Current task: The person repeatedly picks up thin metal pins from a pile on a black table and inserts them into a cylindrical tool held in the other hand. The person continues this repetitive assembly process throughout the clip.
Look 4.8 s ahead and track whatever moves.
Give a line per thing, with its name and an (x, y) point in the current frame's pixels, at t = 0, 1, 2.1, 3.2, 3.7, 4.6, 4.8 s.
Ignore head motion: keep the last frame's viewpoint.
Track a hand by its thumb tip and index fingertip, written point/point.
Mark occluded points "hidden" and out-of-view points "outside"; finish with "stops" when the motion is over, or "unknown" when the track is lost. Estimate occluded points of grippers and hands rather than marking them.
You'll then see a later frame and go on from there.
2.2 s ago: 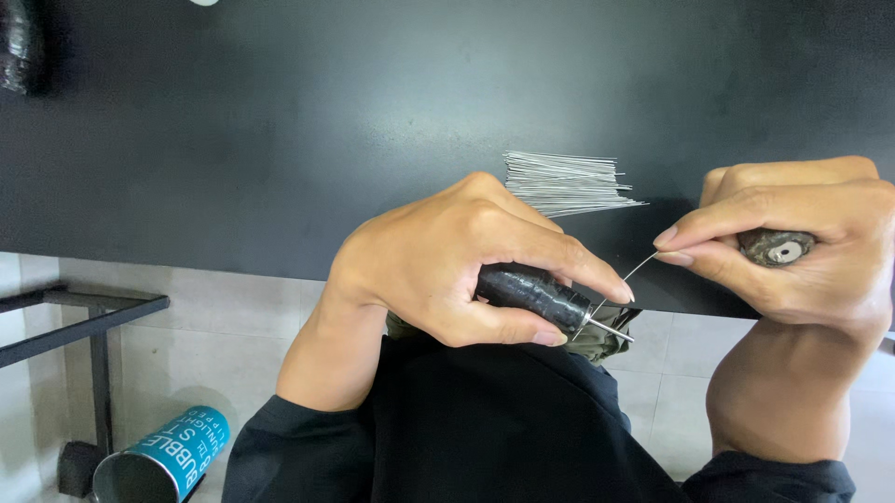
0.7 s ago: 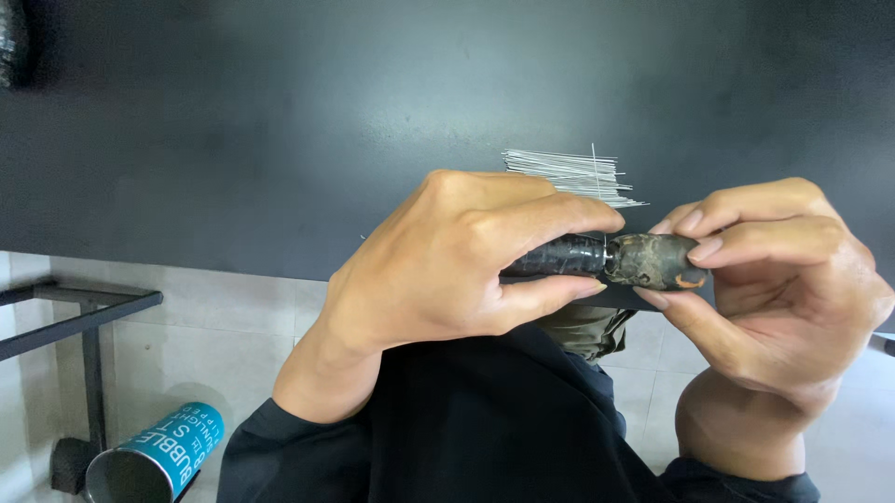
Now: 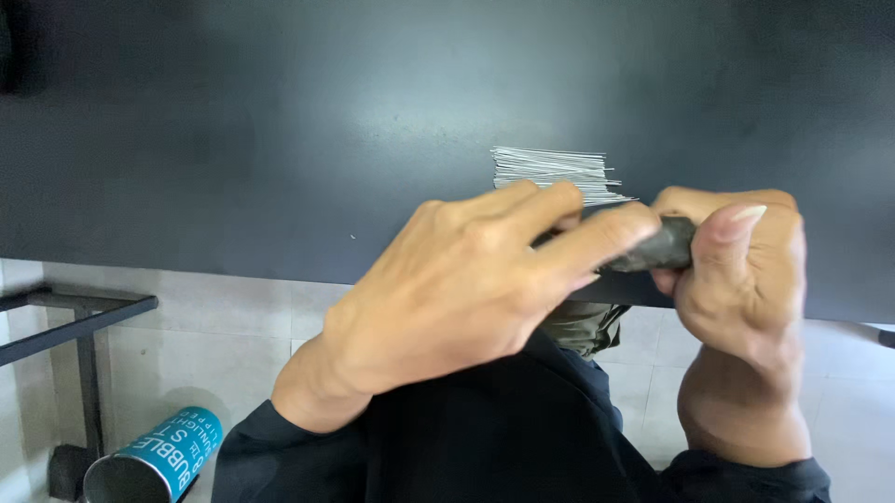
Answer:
black taped tool with metal rod: (548, 239) hidden (528, 243) (444, 185) (523, 295) (524, 293) (526, 279)
worn brown cylindrical tool with hole: (652, 245) (644, 229) (694, 202) (694, 208) (786, 251) (757, 238) (713, 208)
thin metal pin: hidden hidden hidden hidden (615, 305) (605, 288) (608, 252)
left hand: (574, 241)/(630, 223) (558, 242)/(638, 186) (557, 257)/(555, 222) (498, 209)/(509, 139) (557, 338)/(630, 269) (559, 335)/(608, 293) (563, 308)/(610, 267)
right hand: (727, 207)/(659, 292) (699, 176)/(676, 267) (626, 175)/(644, 169) (616, 173)/(619, 179) (669, 271)/(654, 254) (644, 250)/(649, 237) (698, 238)/(715, 168)

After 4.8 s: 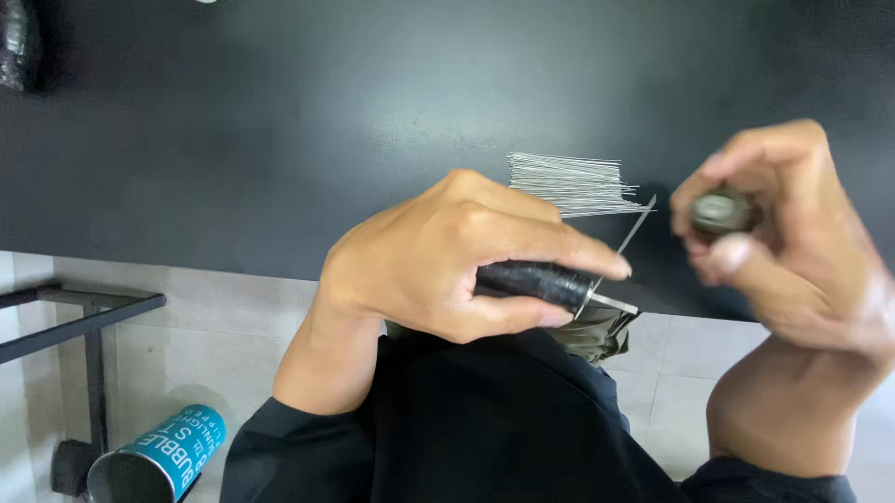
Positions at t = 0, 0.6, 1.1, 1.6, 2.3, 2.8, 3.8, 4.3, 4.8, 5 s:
black taped tool with metal rod: (534, 282) (553, 250) (559, 254) (609, 272) (603, 258) (590, 252) (544, 255) (445, 159) (441, 180) (468, 209)
worn brown cylindrical tool with hole: (723, 212) (663, 252) (653, 256) (667, 259) (663, 240) (659, 232) (706, 211) (692, 217) (700, 221) (760, 215)
thin metal pin: (617, 256) (621, 191) (602, 209) hidden hidden (603, 250) (592, 252) (489, 151) hidden hidden
left hand: (571, 311)/(619, 271) (596, 276)/(616, 210) (595, 287)/(611, 218) (579, 249)/(710, 158) (593, 253)/(674, 170) (575, 279)/(627, 198) (579, 273)/(584, 235) (479, 179)/(485, 141) (496, 203)/(496, 89) (523, 238)/(544, 167)
right hand: (708, 243)/(726, 173) (641, 278)/(673, 267) (625, 283)/(699, 239) (659, 282)/(656, 231) (740, 207)/(693, 277) (727, 220)/(635, 180) (634, 185)/(659, 174) (615, 199)/(633, 172) (622, 184)/(624, 190) (655, 179)/(664, 183)

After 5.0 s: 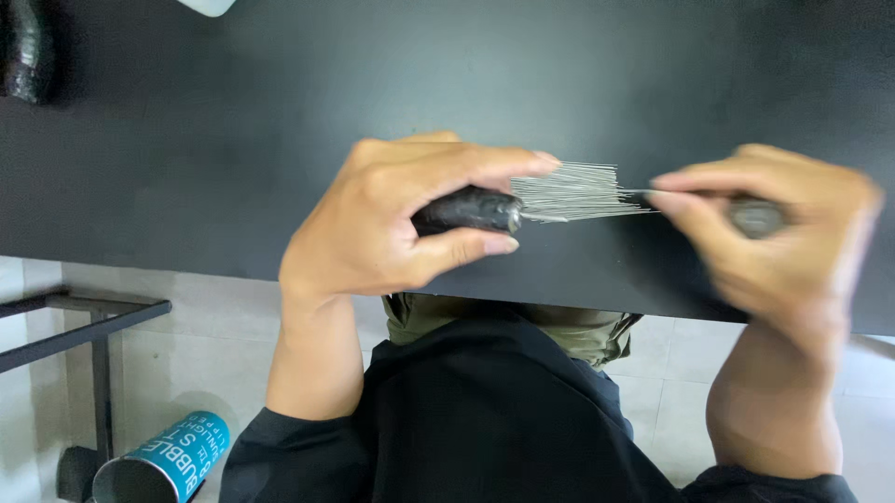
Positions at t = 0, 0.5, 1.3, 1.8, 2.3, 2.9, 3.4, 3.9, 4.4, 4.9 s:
black taped tool with metal rod: (466, 211) (531, 296) (529, 297) (536, 265) (549, 258) (583, 275) (553, 243) (587, 265) (580, 258) (579, 257)
worn brown cylindrical tool with hole: (754, 217) (778, 251) (761, 247) (685, 246) (657, 260) (657, 274) (658, 248) (658, 253) (642, 231) (652, 238)
thin metal pin: (626, 191) (616, 300) (609, 295) (611, 218) (611, 199) (612, 272) (610, 277) (608, 283) (605, 265) (603, 247)
left hand: (520, 239)/(538, 170) (564, 344)/(629, 275) (564, 336)/(610, 296) (586, 302)/(605, 234) (592, 283)/(606, 221) (590, 303)/(628, 214) (580, 253)/(621, 230) (594, 291)/(647, 176) (560, 251)/(614, 209) (582, 281)/(633, 149)
right hand: (651, 182)/(660, 186) (657, 253)/(661, 247) (648, 248)/(655, 243) (710, 263)/(738, 236) (638, 279)/(675, 272) (690, 294)/(675, 246) (738, 204)/(630, 219) (647, 288)/(656, 224) (671, 210)/(691, 285) (677, 255)/(659, 268)

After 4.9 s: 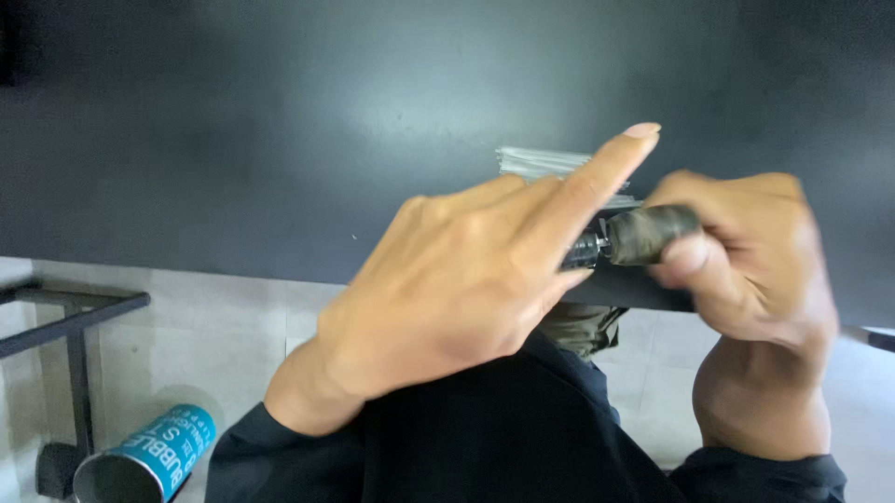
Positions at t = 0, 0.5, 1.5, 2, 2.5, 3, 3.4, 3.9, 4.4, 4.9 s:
black taped tool with metal rod: (576, 253) (536, 250) (420, 178) (521, 289) (526, 292) (522, 294) (522, 295) (543, 251) (551, 252) (557, 255)
worn brown cylindrical tool with hole: (652, 233) (708, 207) (702, 217) (822, 260) (776, 247) (769, 246) (763, 248) (673, 261) (659, 254) (651, 259)
thin metal pin: (601, 243) (584, 249) hidden hidden hidden hidden hidden hidden hidden hidden
thin metal pin: hidden hidden hidden (653, 298) (609, 291) (605, 291) (604, 290) (618, 198) (615, 193) (596, 211)
left hand: (578, 277)/(637, 140) (569, 277)/(603, 186) (468, 200)/(470, 63) (560, 331)/(634, 257) (556, 332)/(628, 275) (563, 335)/(615, 294) (560, 338)/(610, 297) (598, 292)/(623, 220) (598, 281)/(615, 212) (593, 288)/(604, 228)
right hand: (680, 253)/(656, 263) (638, 180)/(661, 171) (619, 178)/(625, 182) (695, 268)/(684, 248) (657, 242)/(656, 231) (651, 239)/(652, 232) (646, 243)/(647, 236) (655, 298)/(717, 238) (631, 273)/(666, 269) (616, 289)/(697, 239)

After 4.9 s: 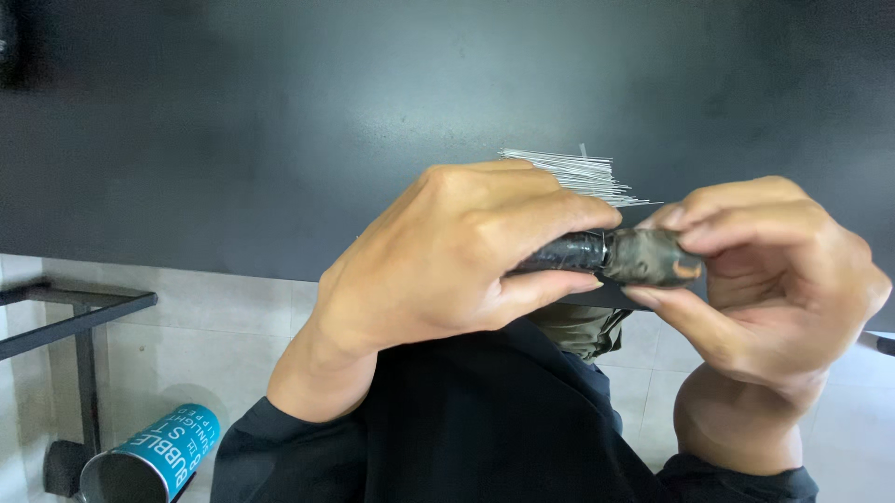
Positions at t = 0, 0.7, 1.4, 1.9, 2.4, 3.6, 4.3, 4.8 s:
black taped tool with metal rod: (559, 253) (593, 263) (578, 251) (576, 249) (543, 250) (415, 189) (528, 305) (527, 299)
worn brown cylindrical tool with hole: (653, 257) (665, 249) (654, 234) (652, 232) (726, 212) (695, 222) (774, 269) (760, 256)
thin metal pin: (597, 210) (605, 294) (600, 261) (597, 241) (591, 245) hidden hidden hidden
left hand: (595, 286)/(605, 226) (594, 284)/(631, 214) (581, 275)/(592, 219) (578, 278)/(609, 177) (578, 292)/(605, 156) (459, 208)/(456, 66) (559, 345)/(641, 275) (554, 328)/(623, 289)
right hand: (619, 287)/(698, 238) (656, 323)/(700, 219) (649, 298)/(670, 209) (643, 268)/(632, 207) (686, 242)/(766, 175) (613, 183)/(619, 187) (653, 275)/(649, 269) (640, 263)/(646, 253)

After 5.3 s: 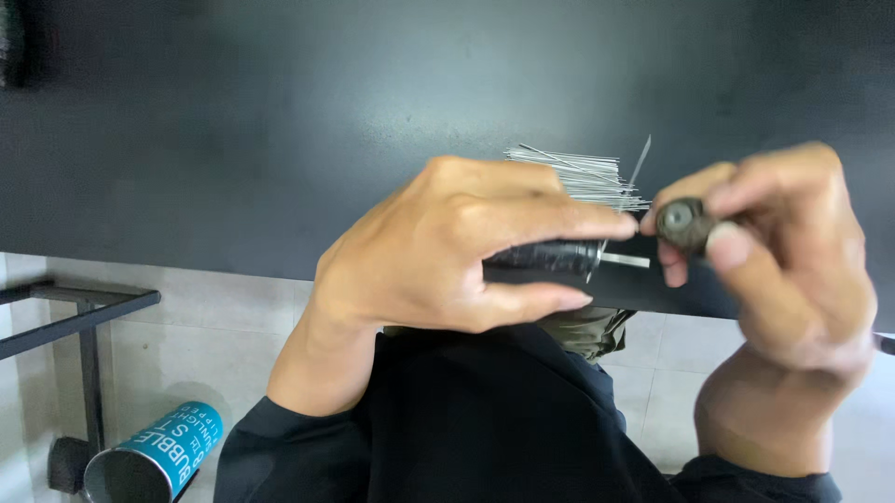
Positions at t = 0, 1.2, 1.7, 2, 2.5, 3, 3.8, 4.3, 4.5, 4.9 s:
black taped tool with metal rod: (541, 257) (600, 279) (599, 266) (588, 251) (585, 245) (591, 254) (538, 242) (348, 103) (368, 132) (456, 200)
worn brown cylindrical tool with hole: (688, 225) (669, 264) (669, 254) (660, 234) (655, 226) (645, 241) (704, 211) (686, 221) (688, 224) (736, 208)
thin metal pin: (620, 208) (622, 309) (614, 292) (606, 268) (606, 234) (605, 246) (586, 240) (407, 2) hidden hidden
left hand: (584, 294)/(621, 222) (598, 294)/(626, 241) (599, 287)/(661, 202) (578, 278)/(617, 208) (580, 269)/(657, 148) (581, 257)/(653, 132) (567, 259)/(570, 225) (388, 124)/(366, 8) (411, 146)/outside (510, 222)/(532, 154)
right hand: (725, 239)/(733, 211) (755, 232)/(693, 309) (647, 302)/(688, 225) (675, 322)/(666, 169) (704, 218)/(655, 251) (692, 203)/(710, 268) (635, 184)/(646, 162) (597, 212)/(620, 178) (613, 185)/(616, 188) (644, 170)/(647, 177)

